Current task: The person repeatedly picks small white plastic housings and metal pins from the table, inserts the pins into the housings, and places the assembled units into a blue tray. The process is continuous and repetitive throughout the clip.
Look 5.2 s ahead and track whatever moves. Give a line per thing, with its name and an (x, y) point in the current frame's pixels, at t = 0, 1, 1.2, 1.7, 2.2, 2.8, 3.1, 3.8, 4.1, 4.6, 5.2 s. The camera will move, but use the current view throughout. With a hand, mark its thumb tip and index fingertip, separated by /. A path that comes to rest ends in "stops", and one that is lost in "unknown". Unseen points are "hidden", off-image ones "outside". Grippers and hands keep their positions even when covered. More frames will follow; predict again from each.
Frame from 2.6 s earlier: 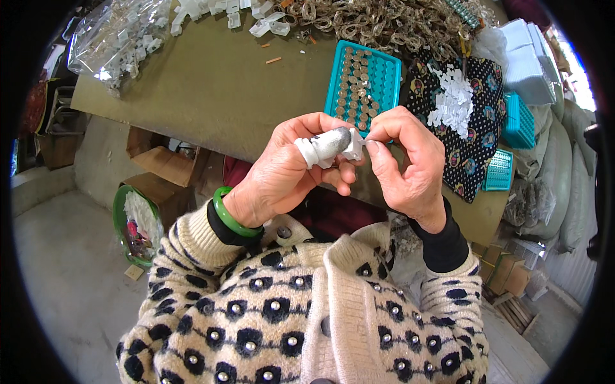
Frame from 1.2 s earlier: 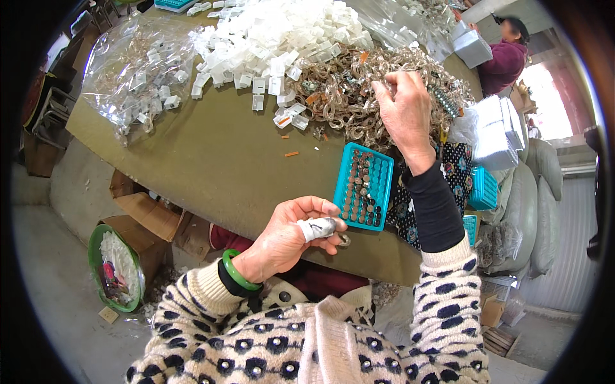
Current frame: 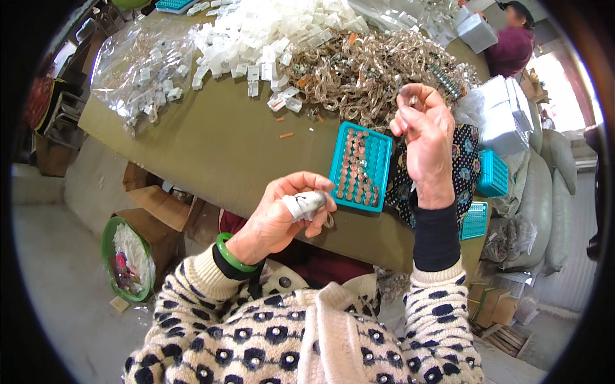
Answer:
assembled white battery case with wire: (322, 215) hidden hidden hidden (297, 236) (256, 140) (242, 105) (247, 113) (259, 127) (281, 155) (314, 196)
coiled LED wire with switch board: (412, 101) (354, 205) (358, 215) (360, 215) (328, 213) (349, 218) (344, 218) (336, 211) (339, 196) (347, 196) (348, 200)
white hinged plastic housing: hidden hidden hidden hidden hidden (278, 112) (296, 131) (295, 135) (321, 166) (323, 181) (336, 185)
small orange strip: hidden (337, 196) (335, 204) (329, 209) hidden hidden hidden (291, 142) stops
left hand: (320, 192)/(329, 185) (323, 192)/(328, 190) (324, 198)/(327, 198) (317, 201)/(320, 204) (311, 206)/(319, 212) (272, 106)/(271, 98) (273, 127)/(276, 120) (275, 135)/(292, 122) (308, 174)/(317, 154) (307, 193)/(322, 176) (324, 203)/(329, 184)
right hand: (401, 104)/(404, 93) (345, 196)/(347, 196) (344, 202)/(347, 203) (338, 209)/(346, 206) (332, 220)/(333, 216) (348, 224)/(353, 219) (347, 224)/(349, 219) (340, 218)/(343, 212) (345, 201)/(346, 193) (352, 201)/(354, 195) (354, 204)/(356, 203)

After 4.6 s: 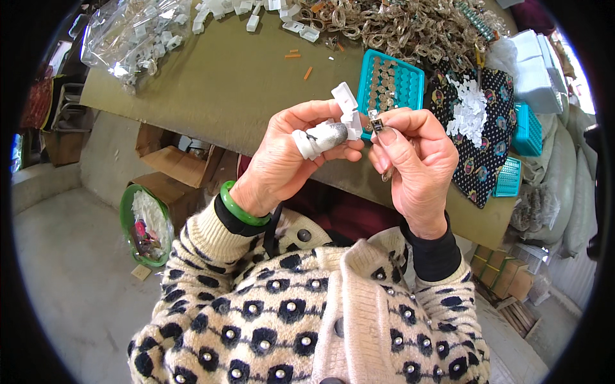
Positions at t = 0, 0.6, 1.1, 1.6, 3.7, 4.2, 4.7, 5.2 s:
assembled white battery case with wire: (295, 83) (337, 127) (332, 122) (317, 127) (324, 134) (319, 127) (326, 135) hidden
coiled LED wire with switch board: (378, 127) (378, 132) (369, 126) (355, 126) (350, 168) (333, 162) (340, 175) (359, 168)
white hinged plastic housing: (348, 109) (363, 114) (363, 107) (352, 111) (361, 120) (356, 109) (365, 119) (365, 123)
stack of button cell batteries: hidden hidden hidden hidden (401, 98) (390, 113) (371, 122) (379, 130)
left hand: (328, 124)/(346, 106) (349, 135)/(354, 113) (355, 131)/(353, 107) (351, 128)/(343, 112) (348, 131)/(356, 116) (351, 128)/(352, 106) (358, 136)/(359, 118) (359, 134)/(357, 128)
right hand: (384, 133)/(386, 127) (386, 137)/(388, 136) (377, 139)/(379, 132) (369, 145)/(365, 131) (406, 101)/(406, 93) (393, 117)/(397, 109) (379, 133)/(373, 120) (392, 145)/(390, 124)

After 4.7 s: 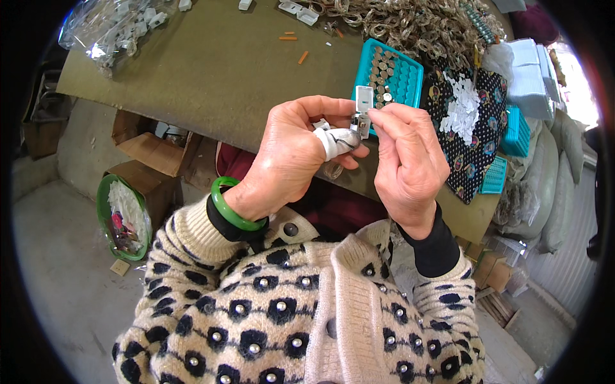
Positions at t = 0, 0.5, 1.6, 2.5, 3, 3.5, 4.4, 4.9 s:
assembled white battery case with wire: (321, 125) hidden hidden hidden hidden hidden (347, 185) (338, 184)
coiled LED wire with switch board: (333, 169) (355, 163) (353, 164) (331, 174) (337, 175) (358, 186) (366, 163) (363, 165)
white hinged plastic housing: (363, 110) (363, 115) (374, 104) (373, 114) (377, 122) (391, 142) (383, 150) (376, 146)
stack of button cell batteries: (371, 114) (378, 123) (386, 114) (368, 136) (370, 138) (387, 151) hidden hidden
left hand: (356, 129)/(356, 109) (357, 126)/(354, 119) (353, 112)/(364, 100) (351, 128)/(358, 114) (349, 129)/(360, 119) (369, 139)/(376, 129) (372, 142)/(361, 147) (351, 140)/(362, 134)
right hand: (378, 126)/(374, 113) (389, 140)/(391, 119) (384, 119)/(396, 110) (381, 132)/(385, 112) (385, 118)/(383, 89) (402, 129)/(406, 118) (373, 150)/(384, 129) (358, 150)/(371, 129)

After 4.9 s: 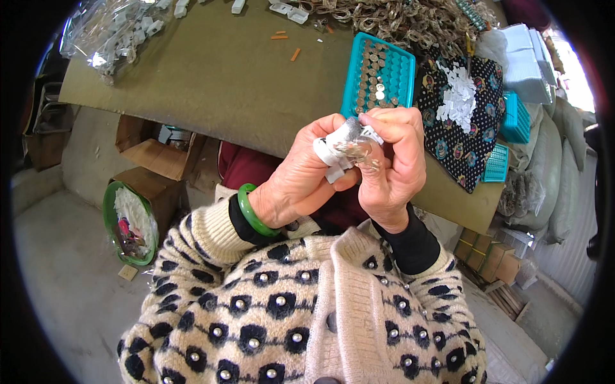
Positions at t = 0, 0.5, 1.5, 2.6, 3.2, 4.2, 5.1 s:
assembled white battery case with wire: (335, 174) (341, 165) (353, 146) (323, 176) (329, 179) (338, 178) (281, 91)
coiled LED wire with switch board: (358, 154) (332, 173) (376, 176) (350, 193) (356, 197) (365, 193) hidden
white hinged plastic housing: (370, 134) (349, 124) (381, 155) (363, 149) (369, 155) (376, 156) (317, 102)
small white plastic tab: hidden hidden (424, 123) (374, 148) (380, 147) (387, 154) hidden
left hand: (345, 129)/(357, 124) (335, 118)/(337, 117) (367, 143)/(380, 135) (343, 139)/(362, 128) (350, 141)/(365, 133) (361, 145)/(373, 138) (332, 95)/(316, 84)
right hand: (351, 138)/(363, 118) (356, 150)/(362, 117) (422, 128)/(426, 119) (380, 150)/(384, 145) (380, 146)/(385, 145) (387, 154)/(389, 153) (378, 154)/(380, 151)

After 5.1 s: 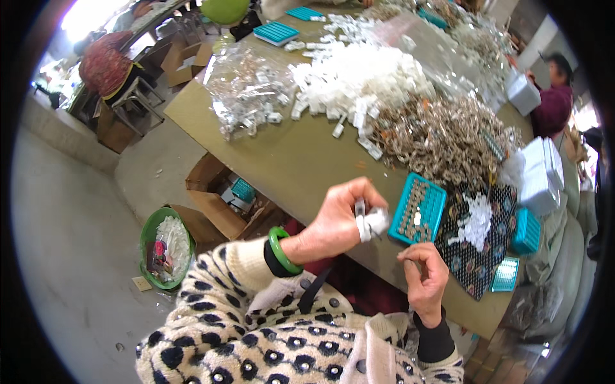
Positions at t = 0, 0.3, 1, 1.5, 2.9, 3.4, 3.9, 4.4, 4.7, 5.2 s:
coiled LED wire with switch board: hidden hidden hidden (472, 127) (402, 200) (399, 210) (403, 223) (418, 236) (426, 240) (421, 251)
left hand: (388, 217)/(381, 208) (278, 58)/(287, 50) (298, 128)/(310, 116) (389, 196)/(394, 189) (395, 203)/(392, 195) (385, 206)/(379, 195) (383, 207)/(383, 194) (394, 223)/(398, 225) (398, 233)/(405, 239) (389, 226)/(397, 240)
right hand: (407, 260)/(409, 257) (411, 260)/(413, 259) (455, 160)/(457, 159) (469, 128)/(467, 132) (409, 218)/(411, 192) (403, 218)/(408, 210) (401, 223)/(406, 220) (410, 232)/(414, 231) (413, 242)/(418, 240) (420, 252)/(419, 248)

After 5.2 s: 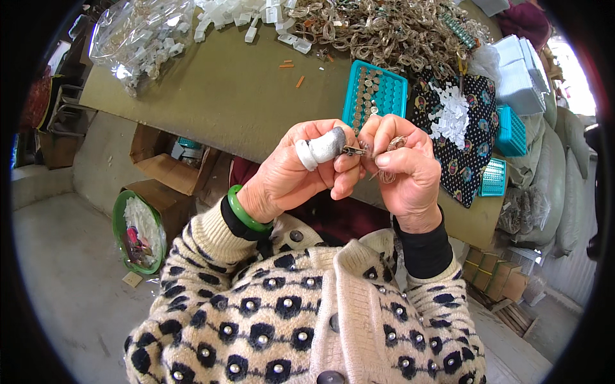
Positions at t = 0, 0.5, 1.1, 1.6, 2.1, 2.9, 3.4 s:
coiled LED wire with switch board: (386, 156) (343, 143) (358, 140) (377, 151) (364, 164) (348, 133) (347, 130)
white hinged plastic housing: (295, 42) (295, 42) (298, 67) (348, 129) (339, 115) stops
left hand: (328, 129)/(347, 147) (319, 103)/(327, 109) (293, 83)/(294, 70) (354, 149)/(351, 126) (322, 131)/(336, 111) (330, 143)/(333, 114) (344, 138)/(335, 121)
right hand: (386, 158)/(383, 152) (352, 150)/(354, 142) (365, 147)/(366, 140) (382, 116)/(376, 112) (365, 139)/(369, 128) (355, 138)/(356, 136) (362, 145)/(358, 137)

